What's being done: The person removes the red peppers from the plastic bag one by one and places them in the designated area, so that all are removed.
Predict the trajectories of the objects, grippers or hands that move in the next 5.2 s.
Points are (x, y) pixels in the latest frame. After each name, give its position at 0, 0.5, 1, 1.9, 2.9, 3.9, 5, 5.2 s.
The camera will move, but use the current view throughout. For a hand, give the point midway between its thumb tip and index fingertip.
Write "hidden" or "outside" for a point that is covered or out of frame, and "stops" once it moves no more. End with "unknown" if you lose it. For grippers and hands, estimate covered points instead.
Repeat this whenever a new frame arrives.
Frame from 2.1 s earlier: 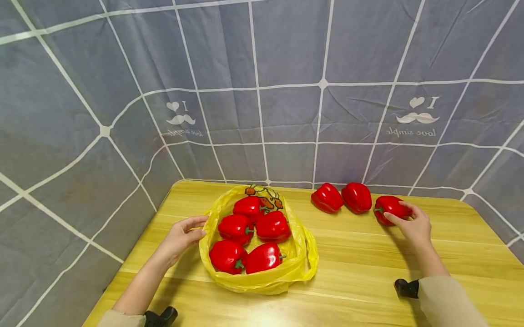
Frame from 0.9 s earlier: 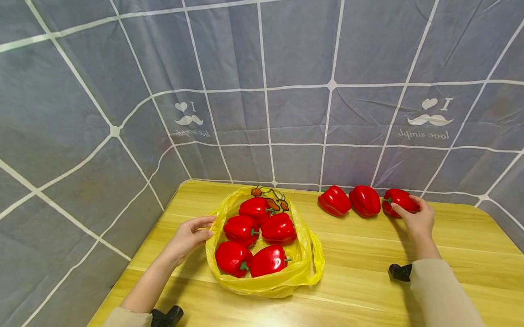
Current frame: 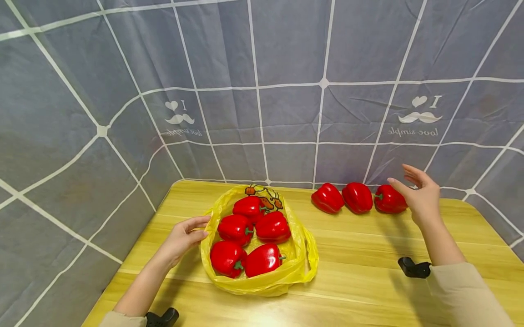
red bell pepper: (273, 227) (273, 227) (273, 227) (273, 227) (272, 228) (271, 227) (272, 219) (277, 217)
right hand: (394, 171) (339, 178) (289, 201) (268, 218) (272, 227) (271, 225) (276, 219) (280, 216)

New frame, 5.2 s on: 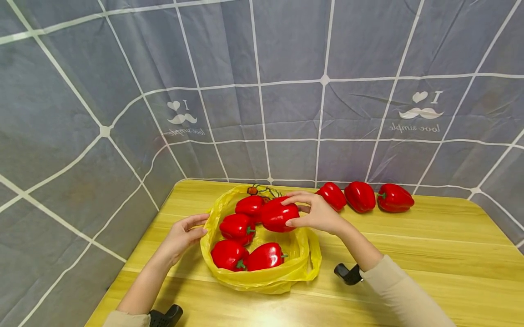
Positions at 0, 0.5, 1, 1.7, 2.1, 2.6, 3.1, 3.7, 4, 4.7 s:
red bell pepper: (279, 214) (297, 206) (321, 203) (344, 217) (346, 225) (341, 227) (338, 225) (336, 223) stops
right hand: (282, 214) (301, 207) (326, 203) (347, 216) (349, 223) (344, 224) (341, 222) (341, 216) (337, 211) (296, 224)

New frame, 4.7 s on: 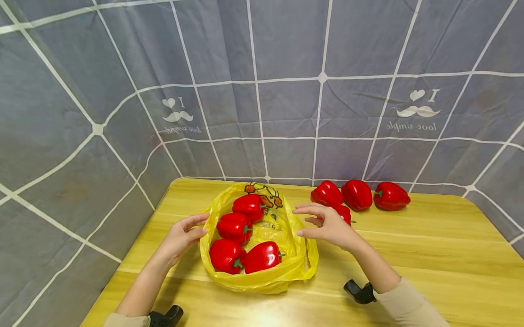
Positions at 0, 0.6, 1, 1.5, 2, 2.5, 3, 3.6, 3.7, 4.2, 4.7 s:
red bell pepper: (262, 257) (262, 257) (262, 257) (262, 258) (262, 258) (262, 258) (262, 259) (263, 254) (263, 252) (270, 238) (291, 220)
right hand: (293, 223) (263, 244) (260, 250) (259, 256) (259, 258) (260, 259) (259, 260) (262, 253) (263, 251) (272, 236) (295, 216)

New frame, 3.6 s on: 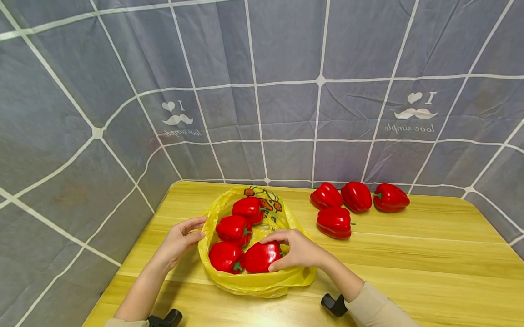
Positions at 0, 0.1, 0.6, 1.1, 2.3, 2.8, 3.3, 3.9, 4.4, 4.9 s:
red bell pepper: (262, 257) (263, 256) (269, 242) (289, 224) (361, 212) (377, 222) (380, 230) (381, 238) (378, 235) (373, 230)
right hand: (261, 256) (262, 255) (271, 239) (294, 220) (366, 208) (384, 215) (386, 225) (387, 232) (381, 229) (377, 223)

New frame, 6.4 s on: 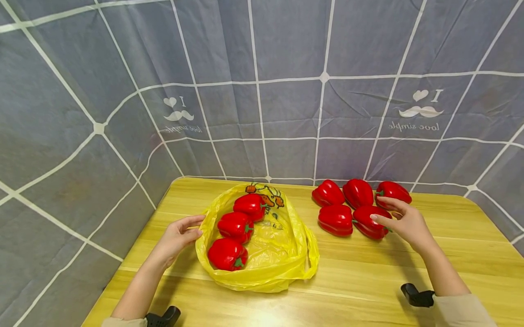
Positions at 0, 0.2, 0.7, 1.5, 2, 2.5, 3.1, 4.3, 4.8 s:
right hand: (373, 208) (367, 207) (334, 207) (289, 206) (266, 195) (250, 190) (245, 196) (247, 206) (246, 205)

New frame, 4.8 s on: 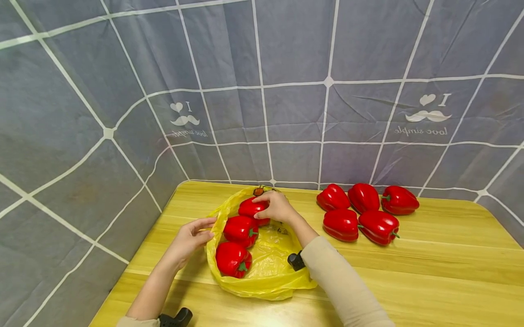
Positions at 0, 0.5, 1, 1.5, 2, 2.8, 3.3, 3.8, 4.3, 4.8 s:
red bell pepper: (254, 212) (252, 208) (253, 201) (261, 195) (285, 190) (341, 187) (370, 194) (393, 205) (403, 214) (420, 221)
right hand: (251, 209) (249, 207) (252, 199) (263, 193) (287, 188) (345, 185) (376, 193) (397, 204) (408, 214) (424, 219)

